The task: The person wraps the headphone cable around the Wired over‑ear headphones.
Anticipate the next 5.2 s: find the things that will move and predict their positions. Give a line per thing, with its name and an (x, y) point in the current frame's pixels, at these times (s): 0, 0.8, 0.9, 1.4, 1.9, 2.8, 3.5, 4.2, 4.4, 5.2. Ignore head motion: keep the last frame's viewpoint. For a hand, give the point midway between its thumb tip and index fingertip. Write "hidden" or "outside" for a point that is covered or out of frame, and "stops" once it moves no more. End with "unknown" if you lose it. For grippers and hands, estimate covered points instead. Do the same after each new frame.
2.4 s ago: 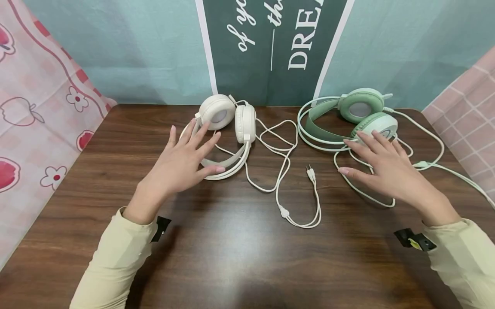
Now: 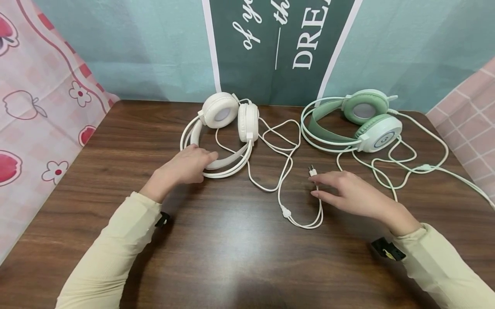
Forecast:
white wired over-ear headphones: (224, 132) (224, 132) (224, 132) (224, 132) (224, 132) (221, 134) (218, 135) (224, 126) (231, 124) (277, 144)
left hand: (206, 170) (210, 168) (210, 168) (211, 171) (212, 172) (203, 171) (192, 179) (184, 167) (188, 165) (221, 181)
right hand: (318, 188) (323, 188) (322, 188) (322, 187) (324, 188) (325, 189) (330, 189) (336, 184) (336, 183) (349, 160)

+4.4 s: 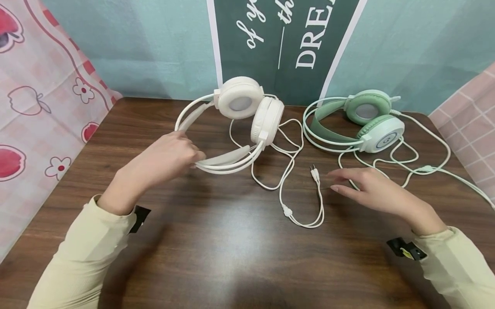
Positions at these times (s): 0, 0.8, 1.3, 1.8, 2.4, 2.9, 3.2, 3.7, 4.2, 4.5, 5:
white wired over-ear headphones: (234, 123) (280, 143) (299, 167) (291, 164) (272, 157) (254, 152) (262, 156) (276, 168) (280, 166) stops
left hand: (190, 163) (223, 179) (233, 194) (222, 192) (207, 187) (198, 185) (202, 185) (212, 193) (218, 191) stops
right hand: (338, 183) (351, 160) (350, 141) (368, 140) (395, 141) (415, 139) (416, 134) (412, 127) (393, 144) (379, 158) (360, 162)

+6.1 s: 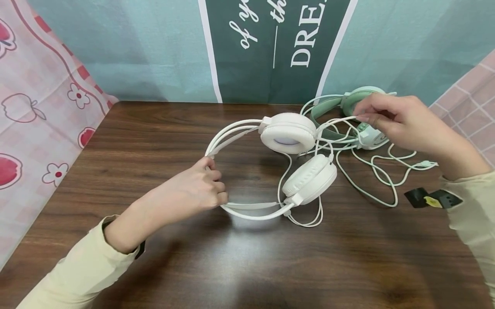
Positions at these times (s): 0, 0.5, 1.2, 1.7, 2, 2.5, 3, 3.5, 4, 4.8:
white wired over-ear headphones: (278, 164) (286, 175) (280, 172) (283, 177) (281, 172) (290, 178) (295, 186) (307, 197) (305, 194) (302, 193)
left hand: (216, 191) (221, 197) (222, 198) (224, 203) (222, 197) (229, 203) (232, 209) (240, 220) (239, 218) (234, 219)
right hand: (368, 118) (360, 129) (354, 144) (367, 140) (367, 150) (343, 151) (338, 144) (329, 143) (337, 133) (351, 143)

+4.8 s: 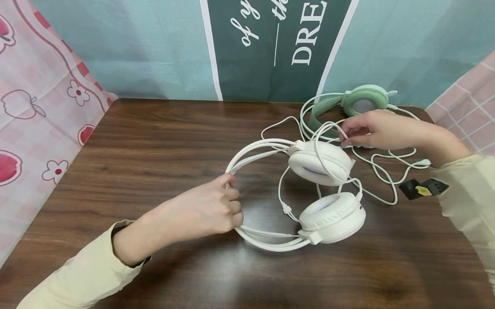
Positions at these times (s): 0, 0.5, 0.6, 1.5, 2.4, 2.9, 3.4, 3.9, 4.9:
white wired over-ear headphones: (302, 192) (298, 190) (301, 192) (309, 190) (287, 173) (296, 173) (282, 147) (275, 140) (230, 111)
left hand: (235, 217) (232, 213) (234, 214) (236, 212) (214, 199) (215, 202) (214, 182) (210, 177) (182, 162)
right hand: (352, 142) (357, 140) (350, 140) (339, 138) (371, 129) (366, 139) (359, 148) (354, 153) (370, 143)

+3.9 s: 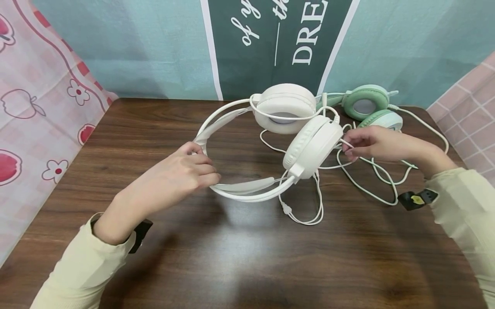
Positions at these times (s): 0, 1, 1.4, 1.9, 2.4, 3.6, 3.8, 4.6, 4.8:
white wired over-ear headphones: (275, 140) (231, 110) (237, 114) (246, 114) (250, 114) (242, 122) stops
left hand: (210, 177) (182, 162) (189, 160) (198, 156) (208, 156) (207, 161) stops
right hand: (355, 153) (372, 143) (356, 163) (335, 173) (322, 184) (333, 183) (333, 180) (344, 151) (344, 144)

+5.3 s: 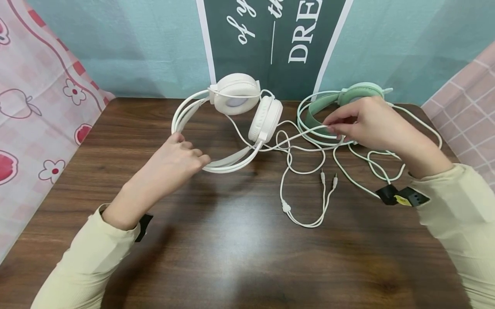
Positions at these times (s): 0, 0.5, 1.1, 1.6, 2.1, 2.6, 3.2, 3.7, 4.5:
white wired over-ear headphones: (233, 120) (234, 122) (237, 133) (242, 134) (243, 136) (246, 140) (245, 147) (249, 151) (241, 154)
left hand: (200, 162) (198, 163) (201, 170) (204, 172) (208, 174) (210, 178) (208, 184) (209, 190) (201, 190)
right hand: (335, 127) (340, 131) (330, 129) (321, 122) (313, 125) (306, 126) (314, 127) (329, 112) (342, 96)

